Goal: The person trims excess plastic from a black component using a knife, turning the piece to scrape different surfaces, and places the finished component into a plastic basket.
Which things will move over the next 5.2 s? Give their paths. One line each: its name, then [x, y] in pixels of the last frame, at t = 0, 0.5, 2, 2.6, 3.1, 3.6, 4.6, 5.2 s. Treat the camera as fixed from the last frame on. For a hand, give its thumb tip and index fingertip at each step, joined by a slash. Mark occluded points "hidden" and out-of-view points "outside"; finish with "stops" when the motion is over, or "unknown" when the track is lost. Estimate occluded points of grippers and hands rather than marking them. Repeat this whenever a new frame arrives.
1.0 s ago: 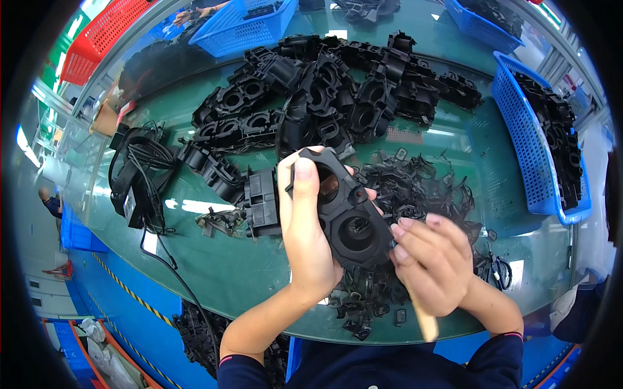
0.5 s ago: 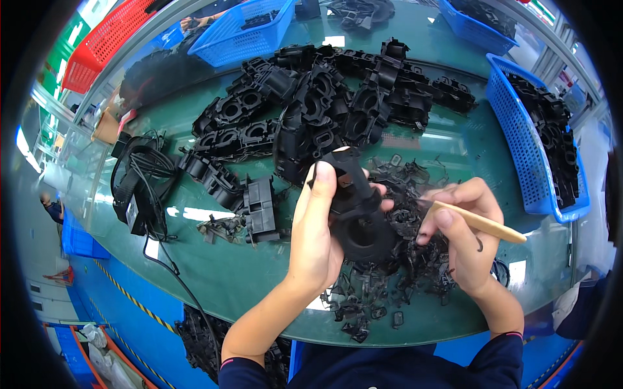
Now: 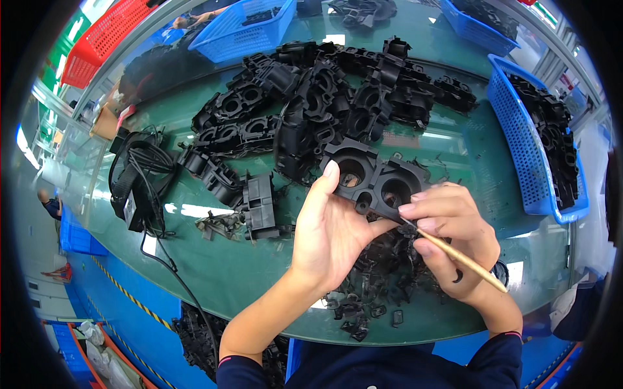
black plastic component with two round openings: [376, 181] [374, 181] [360, 200] [360, 201] [367, 200] [377, 212] [391, 226] [380, 223]
wooden-handled trimming knife: [458, 255] [507, 216] [483, 255] [463, 268] [449, 294] [512, 233] [499, 255] [533, 235]
left hand: [330, 156]/[381, 156] [333, 156]/[382, 153] [293, 161]/[359, 137] [294, 174]/[360, 146] [326, 172]/[359, 151] [351, 179]/[383, 158] [384, 213]/[404, 175] [363, 193]/[390, 170]
right hand: [409, 240]/[428, 229] [471, 215]/[477, 195] [415, 252]/[434, 232] [391, 266]/[408, 254] [399, 249]/[414, 247] [442, 220]/[456, 209] [429, 253]/[444, 245] [503, 187]/[504, 191]

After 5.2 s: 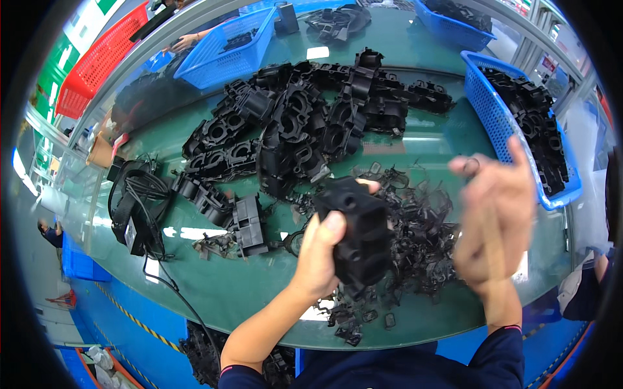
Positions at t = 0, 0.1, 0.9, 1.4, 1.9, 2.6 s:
black plastic component with two round openings: [355, 233] [351, 230] [461, 166] hidden hidden hidden
wooden-handled trimming knife: [490, 233] [539, 200] [541, 189] [574, 213] [518, 265] [543, 271]
left hand: [333, 207]/[364, 182] [322, 197]/[366, 179] [376, 234]/[356, 180] [377, 245]/[373, 203] [378, 249]/[365, 252] [423, 322]/[441, 279]
right hand: [470, 187]/[471, 191] [500, 164]/[501, 161] [475, 148]/[476, 134] [552, 185]/[559, 185] [509, 257]/[514, 247] [394, 294]/[374, 276]

